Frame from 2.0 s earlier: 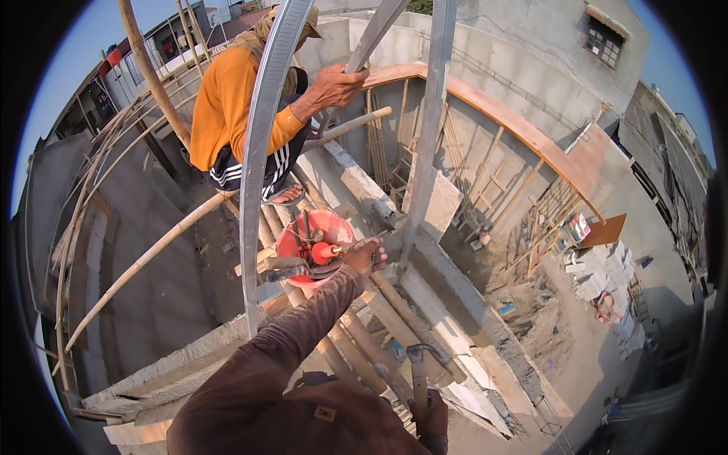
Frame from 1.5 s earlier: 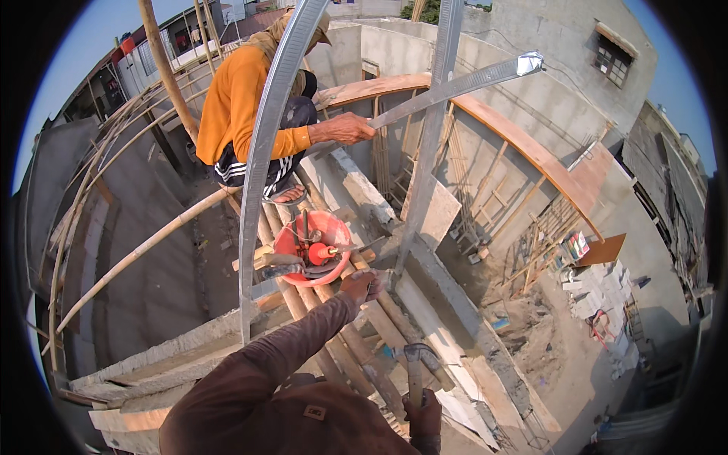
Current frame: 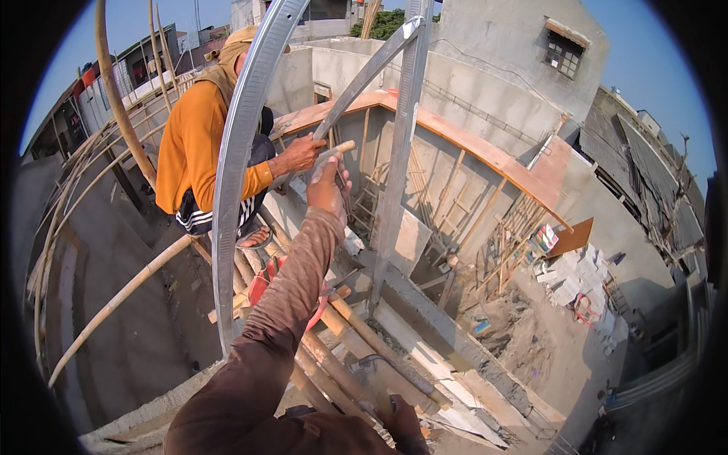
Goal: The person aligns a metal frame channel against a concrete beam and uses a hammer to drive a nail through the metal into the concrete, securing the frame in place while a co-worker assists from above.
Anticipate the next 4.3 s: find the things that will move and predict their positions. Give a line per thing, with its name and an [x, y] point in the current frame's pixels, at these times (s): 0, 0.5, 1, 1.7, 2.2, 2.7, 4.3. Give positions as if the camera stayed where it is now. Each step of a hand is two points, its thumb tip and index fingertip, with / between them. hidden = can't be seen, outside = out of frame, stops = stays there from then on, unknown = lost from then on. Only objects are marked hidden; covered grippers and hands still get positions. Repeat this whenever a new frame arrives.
claw hammer with wooden handle: [379, 387] [376, 379] [368, 357] [329, 351] stops
steel nail: [342, 180] [319, 169] [305, 164] [293, 212] hidden hidden hidden
left hand: [332, 159]/[339, 156] [305, 161]/[308, 162] [292, 164]/[292, 164] [282, 217]/[281, 218] [279, 254]/[279, 256] [298, 320]/[293, 313] [306, 349]/[305, 343]
right hand: [374, 411]/[390, 399] [377, 405]/[387, 398] [366, 382]/[371, 378] [315, 358]/[328, 361] [342, 364]/[354, 363] [366, 334]/[368, 334] [303, 243]/[306, 239]

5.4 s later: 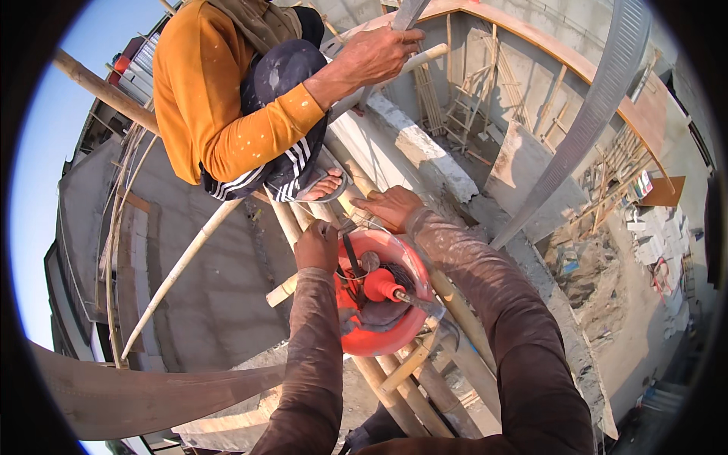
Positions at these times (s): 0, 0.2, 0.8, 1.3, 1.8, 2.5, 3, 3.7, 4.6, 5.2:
thin tie wire: hidden hidden [420, 203] [597, 307] [652, 335] hidden hidden hidden hidden hidden
left hand: [333, 225]/[327, 230] [327, 219]/[323, 226] [314, 238]/[291, 235] [529, 352]/[538, 284] [563, 356]/[568, 340] [404, 277]/[394, 259] [381, 270]/[351, 238] [436, 294]/[418, 272] [385, 256]/[375, 244] [526, 394]/[514, 364]
right hand: [372, 217]/[366, 207] [368, 222]/[372, 219] [419, 174]/[421, 176] [565, 313]/[547, 310] unknown

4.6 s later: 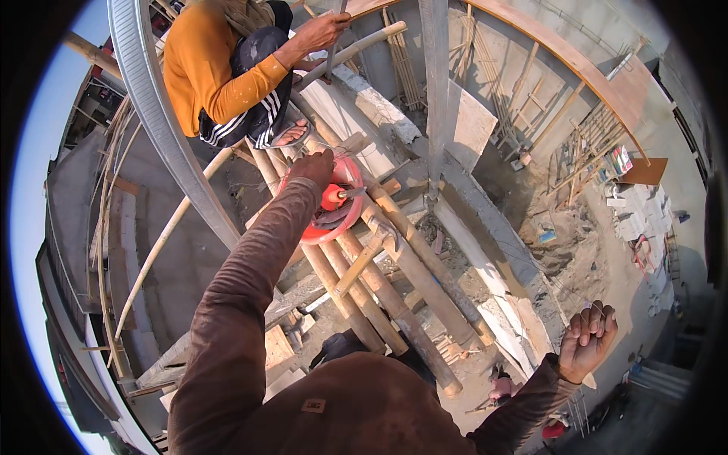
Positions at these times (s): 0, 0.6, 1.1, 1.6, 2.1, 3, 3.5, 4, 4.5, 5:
thin tie wire: hidden hidden hidden [413, 209] [409, 206] [429, 230] [426, 234] [425, 234] [368, 228] [407, 215]
left hand: [331, 167]/[325, 161] [422, 232]/[422, 224] [400, 121]/[445, 118] [370, 120]/[411, 118] [367, 130]/[403, 125] [419, 192]/[437, 174] [392, 154]/[439, 157] [397, 158]/[442, 162] [315, 81]/[352, 70] [350, 71]/[384, 71]
right hand: [615, 313]/[602, 329] [621, 314]/[600, 331] [503, 302]/[492, 311] [429, 248]/[434, 250] [431, 234]/[427, 241] [437, 248]/[444, 235] [443, 262]/[448, 249] [439, 260]/[445, 247] [432, 282]/[414, 282] [445, 296]/[428, 291]

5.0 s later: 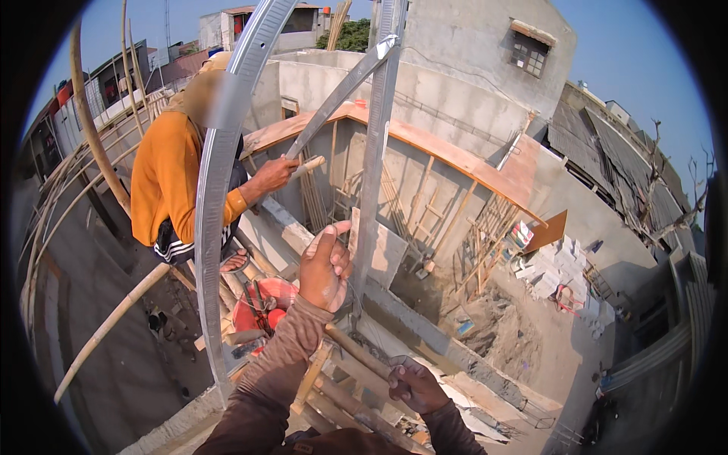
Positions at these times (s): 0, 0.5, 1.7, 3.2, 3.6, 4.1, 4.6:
thin tie wire: [366, 318] [395, 308] [375, 282] [378, 51] [379, 56] [384, 77] [377, 70]
left hand: [329, 227]/[347, 226] [372, 253]/[394, 253] [350, 228]/[367, 220] [358, 34]/[360, 39] [361, 55]/[357, 49] [383, 81]/[387, 56] [374, 76]/[384, 63]
right hand: [400, 370]/[386, 371] [421, 330]/[402, 338] [407, 336]/[404, 328] [401, 61]/[397, 63] [426, 83]/[421, 85] [393, 75]/[389, 76] [385, 73]/[387, 75]

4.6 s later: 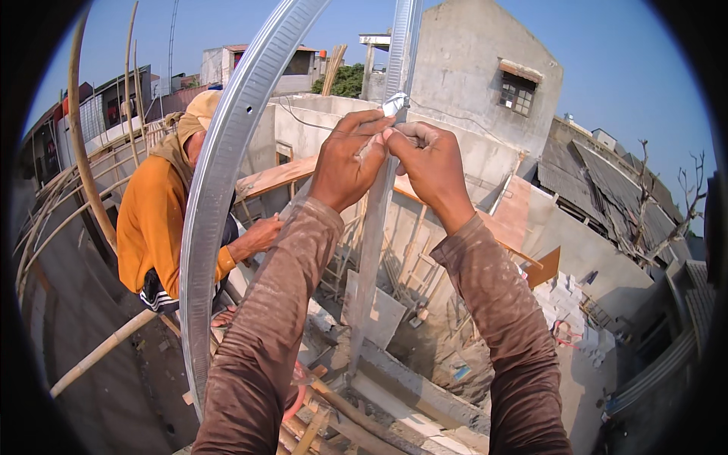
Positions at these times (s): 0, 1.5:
thin tie wire: [381, 131] [389, 117]
left hand: [378, 139]/[389, 123] [376, 137]/[375, 145]
right hand: [391, 135]/[391, 137] [407, 162]/[420, 129]

